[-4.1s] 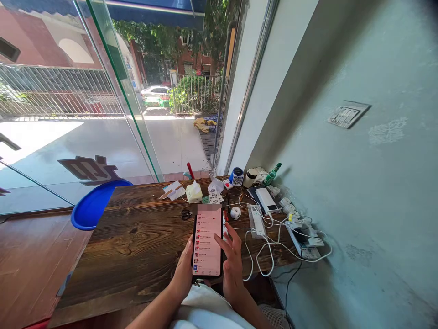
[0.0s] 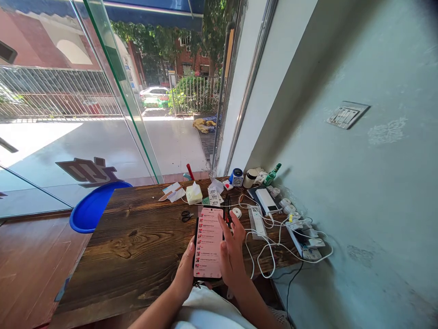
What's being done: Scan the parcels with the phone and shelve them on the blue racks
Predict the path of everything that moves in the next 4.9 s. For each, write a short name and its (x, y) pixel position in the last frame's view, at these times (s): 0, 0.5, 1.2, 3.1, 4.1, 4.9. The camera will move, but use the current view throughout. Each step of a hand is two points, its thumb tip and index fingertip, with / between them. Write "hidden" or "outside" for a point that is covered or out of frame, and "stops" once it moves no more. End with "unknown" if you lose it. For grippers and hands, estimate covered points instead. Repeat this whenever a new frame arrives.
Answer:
right hand: (223, 242)/(221, 216) (223, 234)/(216, 218) (209, 258)/(210, 229) (208, 250)/(212, 230) (233, 246)/(223, 213) (223, 243)/(210, 215)

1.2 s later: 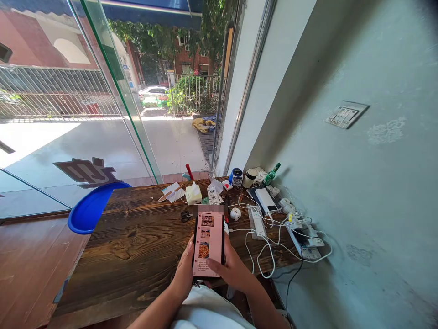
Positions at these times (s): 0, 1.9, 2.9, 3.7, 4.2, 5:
right hand: (209, 259)/(210, 230) (208, 251)/(211, 230) (233, 247)/(222, 214) (222, 244)/(210, 216) (201, 270)/(217, 221) (207, 253)/(211, 235)

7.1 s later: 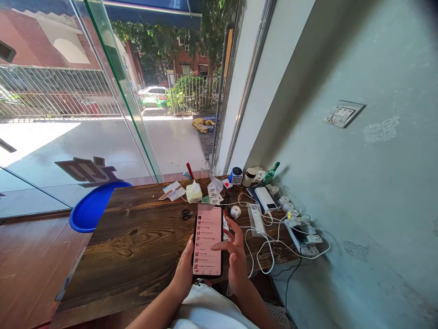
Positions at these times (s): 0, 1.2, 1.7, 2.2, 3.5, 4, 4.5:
right hand: (232, 255)/(212, 240) (223, 227)/(219, 214) (219, 223)/(212, 216) (223, 219)/(212, 216) (221, 271)/(211, 240) (219, 267)/(209, 237) (210, 246)/(219, 221)

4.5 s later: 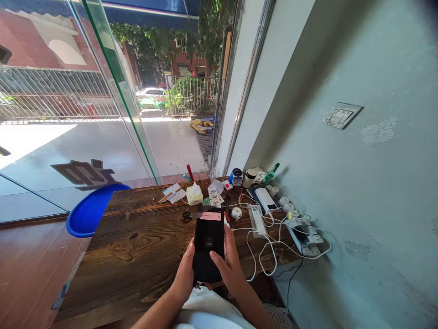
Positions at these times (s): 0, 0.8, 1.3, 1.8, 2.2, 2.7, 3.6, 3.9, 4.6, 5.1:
right hand: (213, 250)/(222, 223) (224, 237)/(218, 215) (225, 239)/(213, 210) (225, 241)/(212, 212) (221, 240)/(210, 212) (220, 240)/(220, 217) (209, 274)/(211, 233) (211, 265)/(212, 232) (225, 260)/(222, 229) (233, 266)/(226, 233)

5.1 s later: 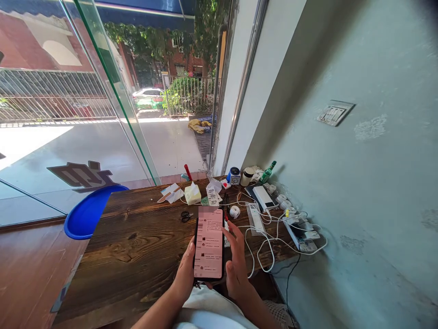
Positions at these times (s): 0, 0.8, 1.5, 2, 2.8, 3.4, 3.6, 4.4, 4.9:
right hand: (230, 263)/(223, 231) (232, 271)/(210, 259) (230, 257)/(213, 242) (226, 265)/(211, 251) (228, 263)/(211, 246) (223, 264)/(213, 235) (222, 256)/(224, 226) (209, 262)/(214, 227) (219, 244)/(211, 215)

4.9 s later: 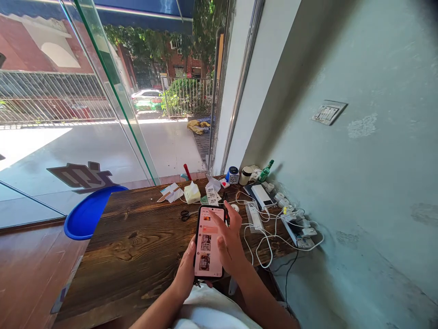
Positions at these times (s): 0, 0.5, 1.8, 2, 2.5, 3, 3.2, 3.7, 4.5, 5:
right hand: (218, 238)/(209, 211) (209, 249)/(209, 222) (206, 252)/(208, 231) (205, 248)/(208, 234) (214, 245)/(211, 233) (219, 248)/(221, 223) (224, 249)/(220, 224) (228, 262)/(215, 244) (224, 254)/(215, 227) (227, 254)/(213, 234)

